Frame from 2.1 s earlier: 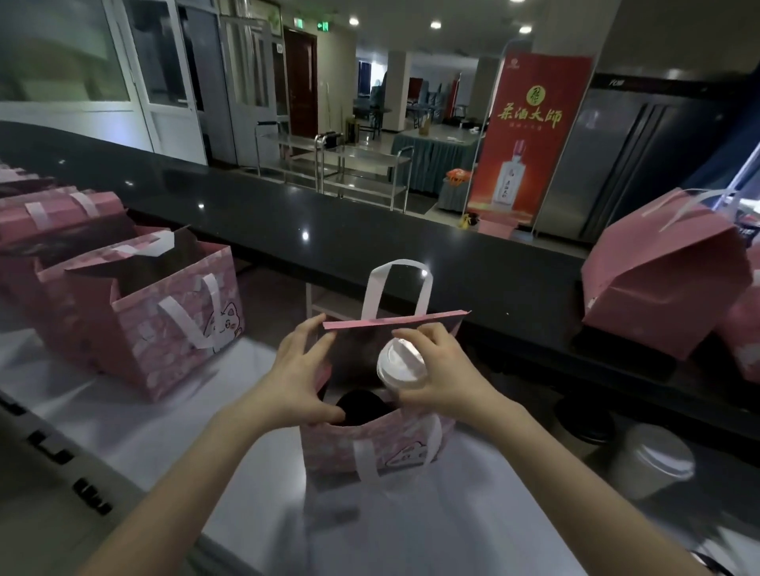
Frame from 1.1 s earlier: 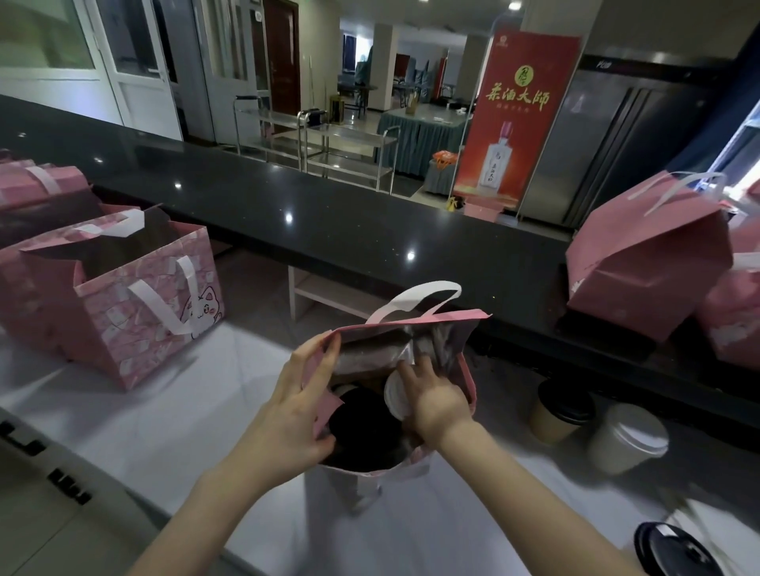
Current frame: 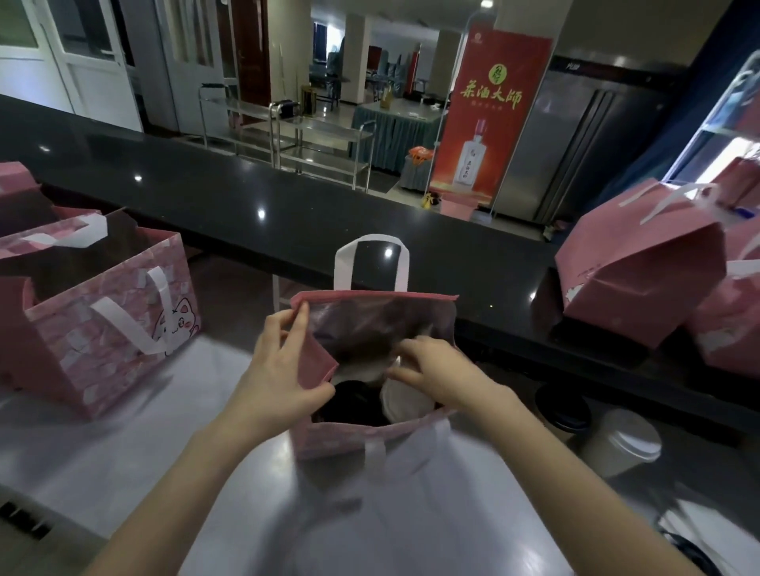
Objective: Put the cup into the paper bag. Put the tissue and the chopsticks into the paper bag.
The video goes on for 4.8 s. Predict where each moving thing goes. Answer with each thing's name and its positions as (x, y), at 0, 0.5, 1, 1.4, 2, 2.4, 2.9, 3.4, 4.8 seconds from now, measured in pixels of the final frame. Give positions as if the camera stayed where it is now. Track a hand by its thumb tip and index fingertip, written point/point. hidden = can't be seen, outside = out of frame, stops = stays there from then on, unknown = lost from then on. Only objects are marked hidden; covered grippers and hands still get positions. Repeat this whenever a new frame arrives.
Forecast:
pink cat-print bag: (374, 386) (388, 422) (351, 408) (316, 407) (316, 407) (316, 407) (316, 407) (316, 407) (381, 429)
white tissue: (718, 534) (718, 534) (718, 534) (718, 534) (700, 544) (708, 539) (720, 526) (579, 388) hidden
left hand: (331, 381)/(301, 299) (354, 384)/(320, 320) (380, 372)/(366, 354) (733, 506)/(748, 491) (719, 559)/(730, 543) (741, 544)/(740, 540) outside/(759, 519) (611, 395)/(622, 381) (417, 372)/(425, 354)
right hand: (385, 371)/(389, 355) (444, 407)/(439, 400) (501, 437)/(492, 398) (737, 520)/(722, 498) outside/(750, 566) outside outside (669, 408)/(665, 394) (458, 388)/(456, 380)

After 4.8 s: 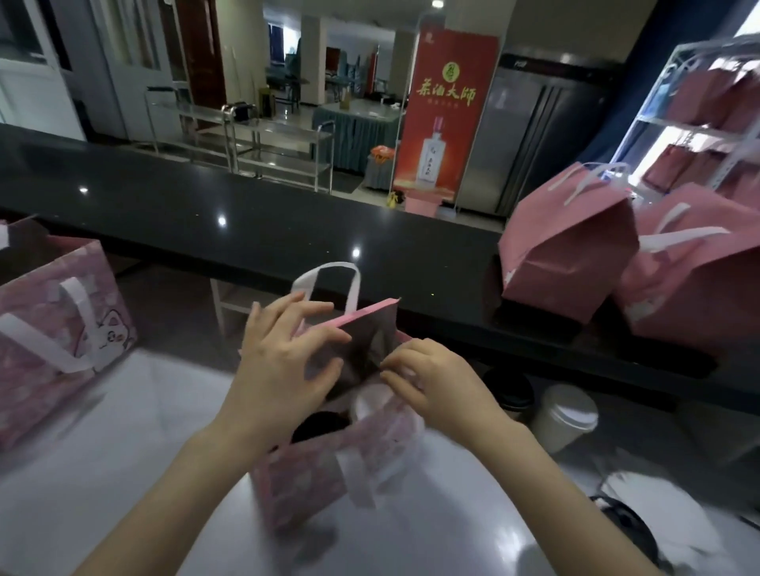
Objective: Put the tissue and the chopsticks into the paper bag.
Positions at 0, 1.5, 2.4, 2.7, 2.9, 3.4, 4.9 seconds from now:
pink cat-print bag: (341, 428) hidden hidden hidden hidden hidden (366, 431)
wrapped black chopsticks: hidden outside outside outside outside outside (557, 430)
left hand: (337, 362)/(344, 343) outside outside outside outside outside (500, 430)/(513, 403)
right hand: (383, 375)/(383, 367) outside outside outside outside outside (557, 440)/(544, 414)

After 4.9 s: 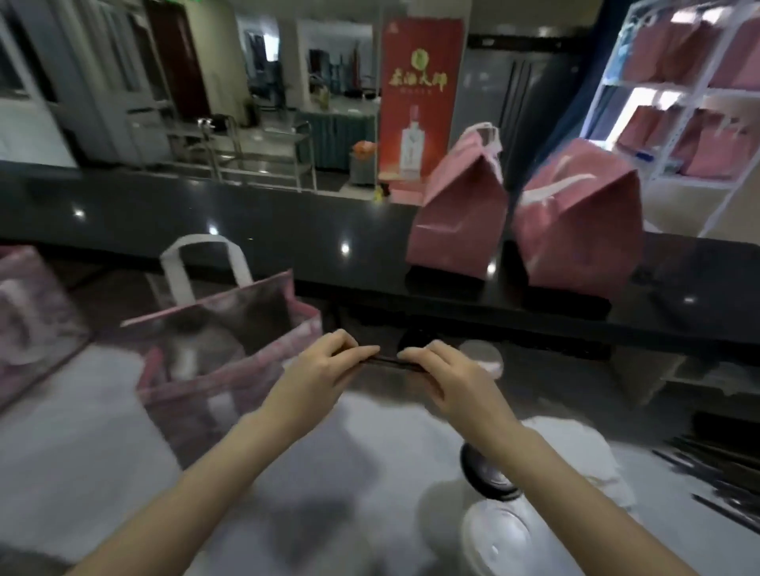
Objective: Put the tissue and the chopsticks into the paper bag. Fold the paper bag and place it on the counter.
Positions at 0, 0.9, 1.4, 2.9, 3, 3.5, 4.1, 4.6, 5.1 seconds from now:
pink cat-print bag: (226, 374) (183, 373) (207, 370) (229, 369) (229, 370) (228, 377) (226, 382) (228, 386) (230, 388)
wrapped black chopsticks: (389, 361) (186, 345) (197, 368) hidden hidden hidden hidden hidden hidden
left hand: (361, 370)/(374, 346) (133, 350)/(149, 319) (150, 354)/(135, 333) (166, 338)/(167, 309) (166, 341)/(173, 312) (167, 344)/(174, 334) (189, 335)/(204, 325) (218, 340)/(214, 330) (222, 338)/(222, 336)
right hand: (413, 375)/(402, 354) (249, 333)/(230, 335) (256, 322)/(262, 311) (294, 335)/(294, 291) (296, 335)/(293, 302) (294, 342)/(285, 322) (276, 333)/(267, 322) (262, 334)/(255, 325) (251, 334)/(247, 332)

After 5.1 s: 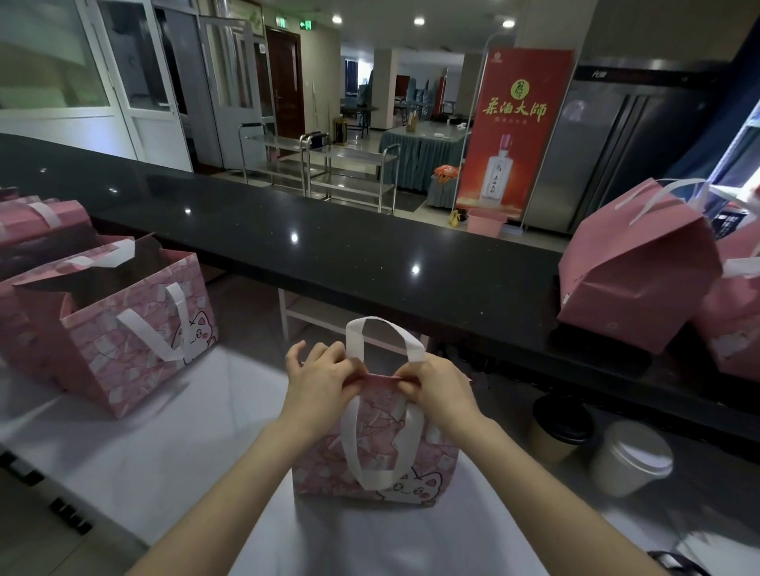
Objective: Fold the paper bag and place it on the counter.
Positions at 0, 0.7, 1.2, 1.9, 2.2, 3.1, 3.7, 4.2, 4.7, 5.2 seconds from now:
pink cat-print bag: (375, 437) (376, 432) (382, 447) (400, 468) (395, 494) (414, 397) (485, 273) (502, 262) (505, 256) (501, 244)
left hand: (366, 378)/(364, 374) (312, 375)/(318, 366) (308, 414)/(314, 405) (401, 559)/(377, 497) outside/(370, 514) (416, 519)/(409, 464) (470, 306)/(478, 240) (472, 289)/(492, 248) (465, 295)/(484, 257) (458, 298)/(465, 251)
right hand: (396, 379)/(389, 375) (445, 389)/(440, 378) (453, 395)/(462, 356) (427, 532)/(436, 465) (464, 567)/(452, 529) (482, 513)/(512, 435) (526, 320)/(563, 261) (525, 297)/(550, 245) (522, 327)/(531, 279) (516, 319)/(525, 284)

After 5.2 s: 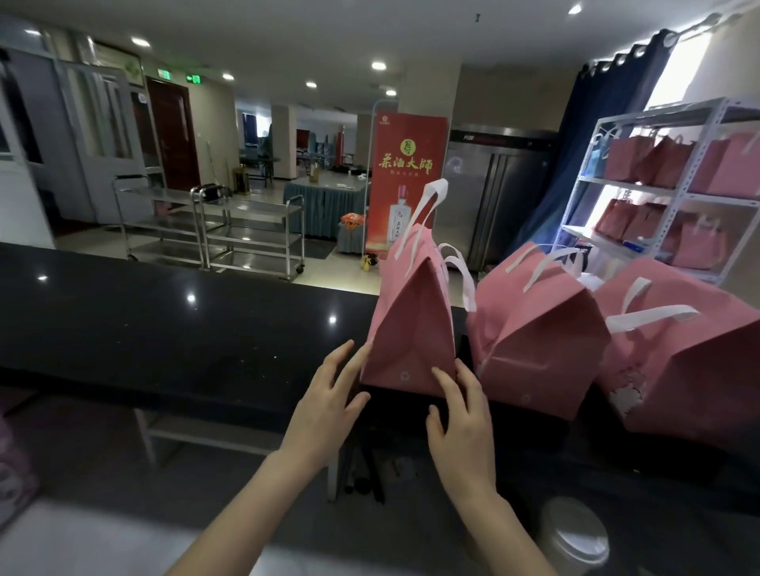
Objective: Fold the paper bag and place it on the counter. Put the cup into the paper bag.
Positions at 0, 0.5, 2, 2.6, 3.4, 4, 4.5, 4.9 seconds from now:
pink cat-print bag: (14, 475) (14, 475) outside outside outside outside outside outside
left hand: (366, 394)/(366, 341) (108, 570)/(110, 515) outside outside outside outside outside outside
right hand: (433, 411)/(437, 369) (231, 522)/(220, 490) outside outside outside outside outside outside/(526, 512)

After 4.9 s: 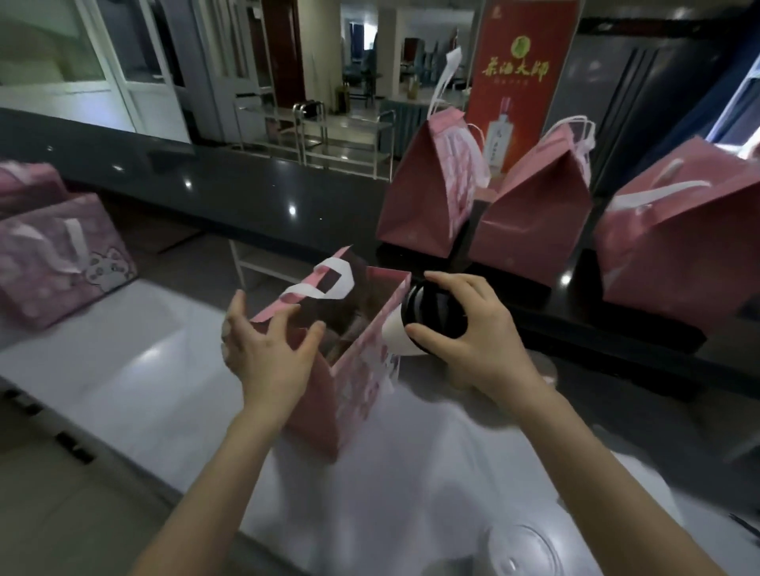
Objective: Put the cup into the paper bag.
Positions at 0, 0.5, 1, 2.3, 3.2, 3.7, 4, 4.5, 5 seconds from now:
pink cat-print bag: (338, 356) (296, 351) (289, 346) (290, 358) (284, 349) (284, 349) (284, 349) (286, 345) (279, 351)
white cup with black lid: (425, 318) (262, 268) (230, 325) (234, 349) hidden hidden hidden hidden hidden
white cup with white lid: (519, 553) hidden hidden hidden (517, 568) (513, 555) (441, 402) (307, 276) (307, 304)
left hand: (317, 328)/(298, 314) (263, 340)/(257, 270) (223, 334)/(225, 258) (222, 311)/(229, 283) (493, 575)/(509, 499) outside/(510, 507) (370, 402)/(372, 369) (248, 300)/(252, 285) (247, 316)/(258, 273)
right hand: (411, 330)/(425, 275) (277, 291)/(286, 235) (238, 351)/(238, 303) (254, 349)/(257, 323) outside/(499, 496) outside/(503, 502) (434, 455)/(445, 360) (292, 304)/(304, 231) (285, 325)/(296, 270)

